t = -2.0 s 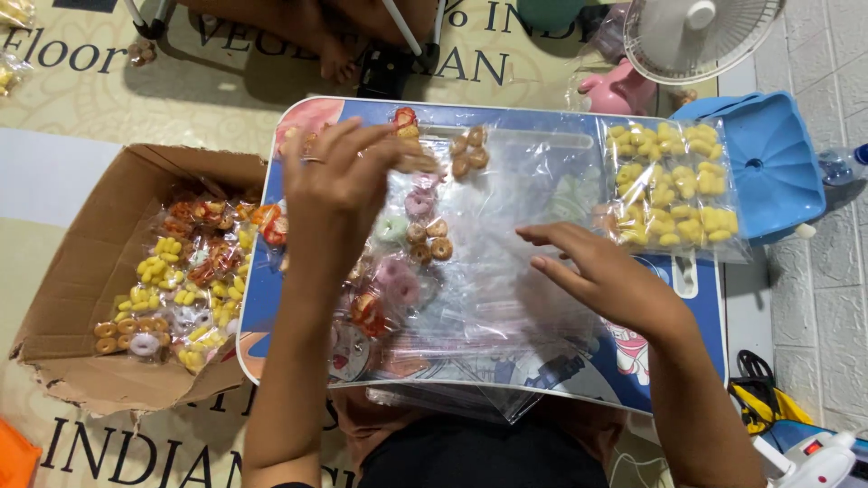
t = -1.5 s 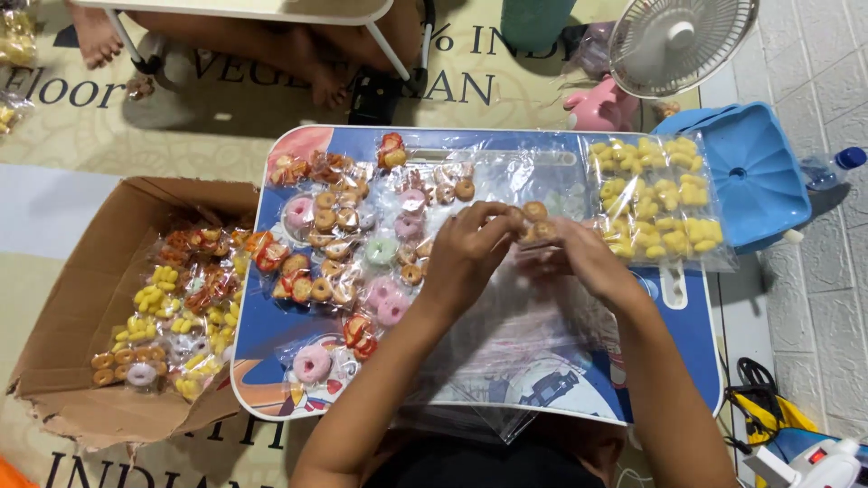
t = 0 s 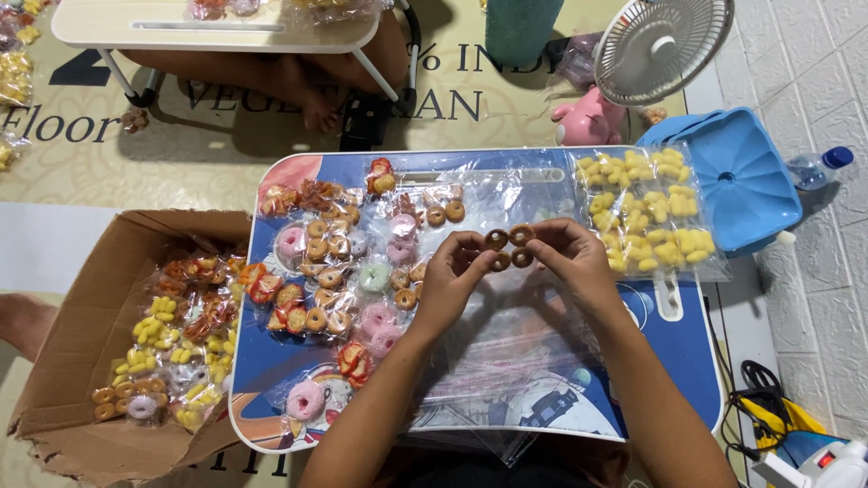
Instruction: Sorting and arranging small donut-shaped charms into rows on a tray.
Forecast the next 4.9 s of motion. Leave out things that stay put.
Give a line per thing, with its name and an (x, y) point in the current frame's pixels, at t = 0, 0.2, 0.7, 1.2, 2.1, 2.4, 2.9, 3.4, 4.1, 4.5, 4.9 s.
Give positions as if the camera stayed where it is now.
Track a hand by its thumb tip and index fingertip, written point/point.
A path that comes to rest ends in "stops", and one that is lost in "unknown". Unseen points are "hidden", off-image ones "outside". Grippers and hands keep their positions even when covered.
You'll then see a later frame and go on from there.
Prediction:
clear packet of four brown donut charms: (510, 248) (509, 246) (509, 246) (507, 249) (513, 248) (530, 219) (488, 231) (491, 233) (486, 239) (492, 247) (495, 254)
left hand: (495, 252)/(488, 243) (486, 248)/(483, 245) (481, 245)/(478, 239) (477, 243)/(470, 229) (489, 251)/(474, 230) (488, 253)/(485, 237) (479, 247)/(465, 226) (485, 251)/(468, 224) (487, 253)/(467, 227) (484, 251)/(472, 234) (485, 251)/(477, 237)
right hand: (524, 246)/(529, 228) (530, 240)/(535, 227) (529, 240)/(537, 227) (534, 238)/(539, 227) (532, 234)/(533, 219) (552, 225)/(566, 221) (504, 258)/(503, 267) (514, 253)/(534, 216) (506, 260)/(521, 222) (519, 250)/(533, 212) (514, 252)/(521, 226)

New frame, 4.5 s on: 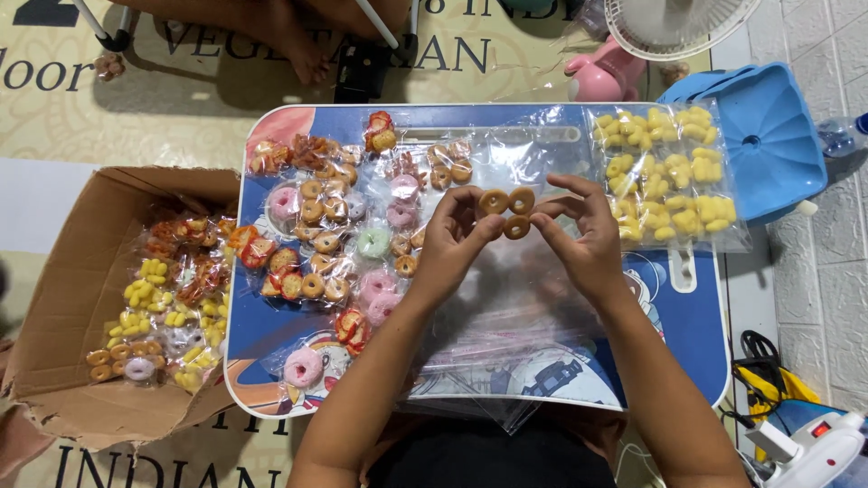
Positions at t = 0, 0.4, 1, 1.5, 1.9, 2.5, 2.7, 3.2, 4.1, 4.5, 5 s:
clear packet of four brown donut charms: (506, 213) (508, 220) (502, 228) (503, 226) (511, 223) (638, 181) (604, 249) (528, 341) (524, 301) (505, 244) (504, 226)
left hand: (498, 217)/(484, 198) (498, 217)/(489, 201) (508, 222)/(503, 207) (499, 215)/(494, 205) (502, 214)/(494, 206) (511, 326)/(527, 317) (503, 324)/(515, 313) (513, 306)/(511, 289) (528, 308)/(519, 298) (546, 306)/(535, 303) (559, 302)/(554, 291)
right hand: (535, 216)/(552, 174) (529, 218)/(538, 189) (533, 215)/(533, 207) (536, 212)/(538, 205) (545, 207)/(547, 202) (693, 186)/(694, 188) (651, 250)/(661, 233) (557, 356)/(544, 334) (536, 376)/(537, 308) (516, 325)/(504, 287) (504, 287)/(499, 250)

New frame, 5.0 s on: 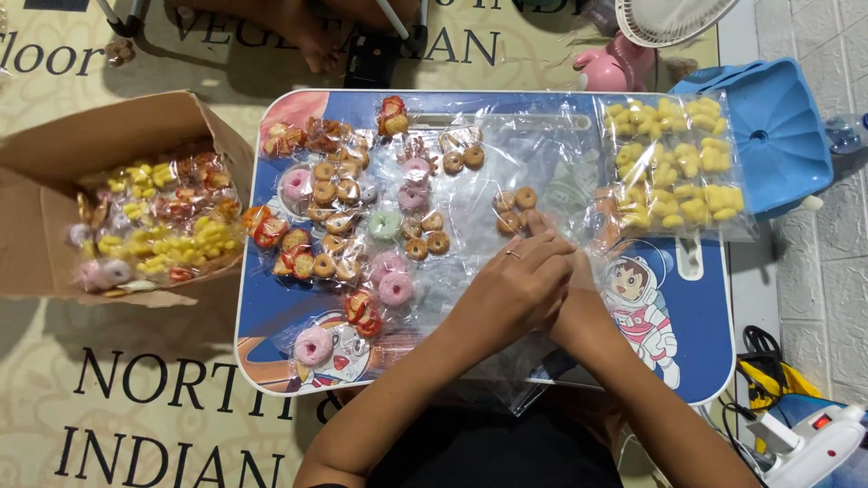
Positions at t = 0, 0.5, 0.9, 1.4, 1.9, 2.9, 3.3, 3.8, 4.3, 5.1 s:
clear packet of four brown donut charms: (515, 210) (518, 187) (501, 164) (493, 152) stops
clear packet of four brown donut charms: (335, 182) (335, 182) (335, 182) (335, 182) (335, 182) (335, 182) (335, 182) (335, 182) (337, 185) (472, 168)
left hand: (568, 285)/(564, 273) (576, 283)/(575, 273) (585, 291)/(581, 282) (594, 294)/(583, 288) (591, 297)/(582, 288) (555, 310)/(557, 295) (474, 293)/(468, 265) (312, 197)/(293, 186) (338, 191)/(328, 163) (452, 171)/(452, 137)
right hand: (512, 273)/(507, 237) (530, 269)/(531, 237) (503, 249)/(510, 210) (483, 227)/(496, 183) (490, 242)/(496, 196) (632, 382)/(618, 372) (649, 309)/(662, 286) (621, 300)/(622, 268) (614, 300)/(612, 269) (603, 239)/(603, 204)

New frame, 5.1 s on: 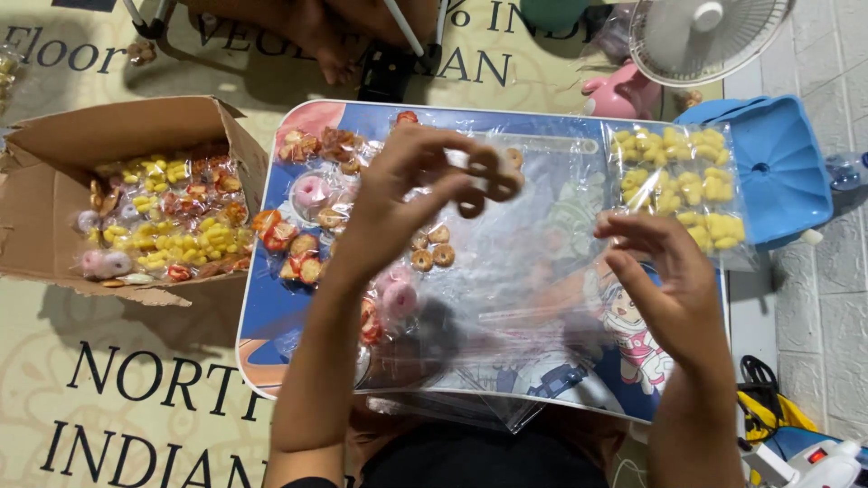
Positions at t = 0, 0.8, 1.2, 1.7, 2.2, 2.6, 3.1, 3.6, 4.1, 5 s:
clear packet of four brown donut charms: (486, 180) (551, 204) (529, 213) (539, 230) (541, 234) (542, 236) (540, 236) (540, 236) (538, 234) (533, 236)
left hand: (468, 182)/(469, 149) (522, 213)/(505, 173) (525, 216)/(512, 187) (540, 235)/(538, 209) (541, 234)/(542, 210) (543, 235)/(546, 211) (537, 231)/(532, 215) (537, 229)/(531, 211) (536, 229)/(531, 209) (539, 233)/(537, 216)
right hand: (610, 256)/(611, 222) (564, 225)/(576, 214) (567, 227)/(563, 214) (562, 223)/(568, 204) (573, 219)/(575, 215) (580, 218)/(580, 219) (577, 217)/(580, 217) (577, 216)/(579, 219) (576, 216)/(577, 220) (565, 223)/(567, 222)

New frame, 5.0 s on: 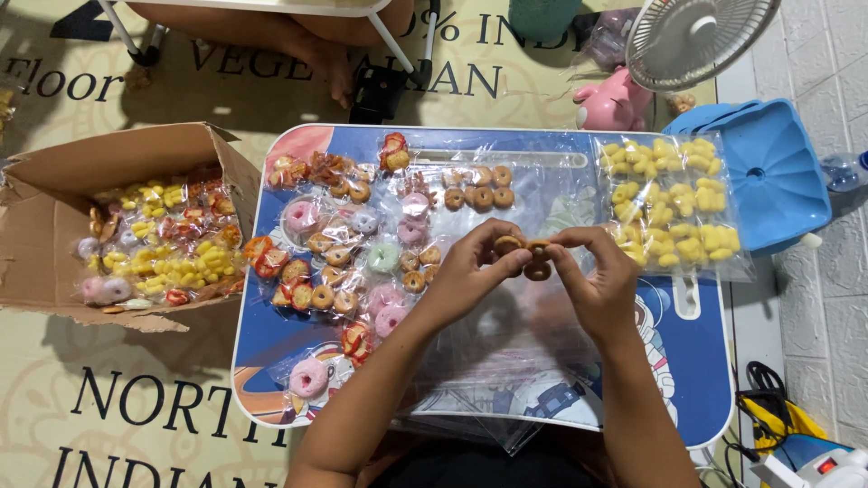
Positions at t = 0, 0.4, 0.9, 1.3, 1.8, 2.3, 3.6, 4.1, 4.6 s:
clear packet of four brown donut charms: (523, 256) (528, 246) (536, 244) (536, 245) (530, 237) (552, 215) (552, 237) (524, 224) (513, 232)
left hand: (528, 256)/(526, 238) (524, 250)/(517, 234) (529, 247)/(526, 233) (530, 249)/(528, 236) (522, 240)/(519, 229) (516, 236)/(509, 227) (502, 229)/(508, 200) (520, 239)/(508, 209) (514, 238)/(504, 217)
right hand: (554, 244)/(557, 242) (545, 245)/(560, 228) (549, 242)/(565, 224) (555, 244)/(568, 229) (576, 224)/(575, 196) (565, 230)/(573, 216) (559, 243)/(572, 240) (570, 233)/(582, 213) (546, 247)/(563, 224)

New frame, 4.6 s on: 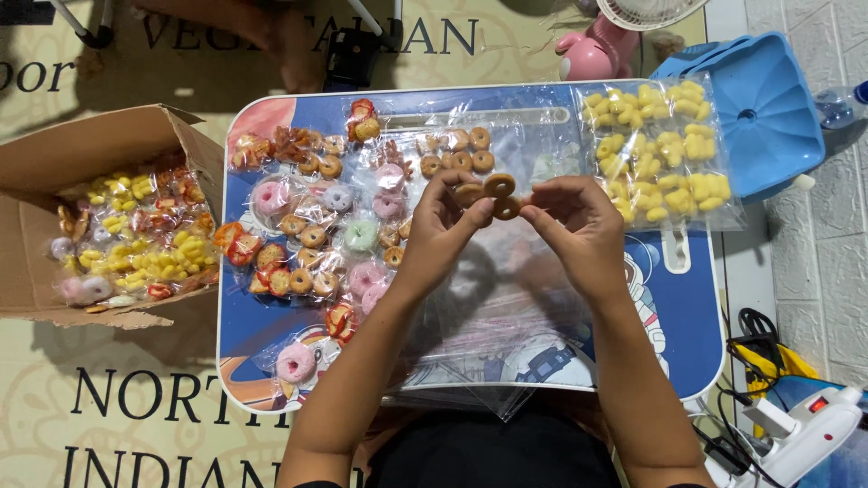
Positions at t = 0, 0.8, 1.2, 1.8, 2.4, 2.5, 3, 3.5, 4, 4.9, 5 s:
clear packet of four brown donut charms: (488, 197) (510, 221) (503, 225) (511, 217) (516, 195) (517, 196) (574, 163) (621, 220) (536, 312) (525, 271) (518, 262)
left hand: (489, 202)/(478, 181) (502, 211)/(496, 199) (500, 208)/(497, 203) (502, 208)/(496, 199) (501, 208)/(488, 195) (503, 209)/(489, 196) (516, 269)/(518, 236) (507, 303)/(503, 302) (518, 305)/(516, 297) (523, 303)/(519, 292) (525, 305)/(517, 293)
right hand: (524, 209)/(541, 184) (544, 198)/(545, 193) (530, 203)/(533, 201) (536, 203)/(538, 191) (527, 204)/(541, 171) (529, 203)/(544, 170) (583, 183)/(621, 149) (636, 248)/(649, 235) (543, 362)/(544, 308) (506, 342)/(507, 326) (512, 337)/(498, 293)

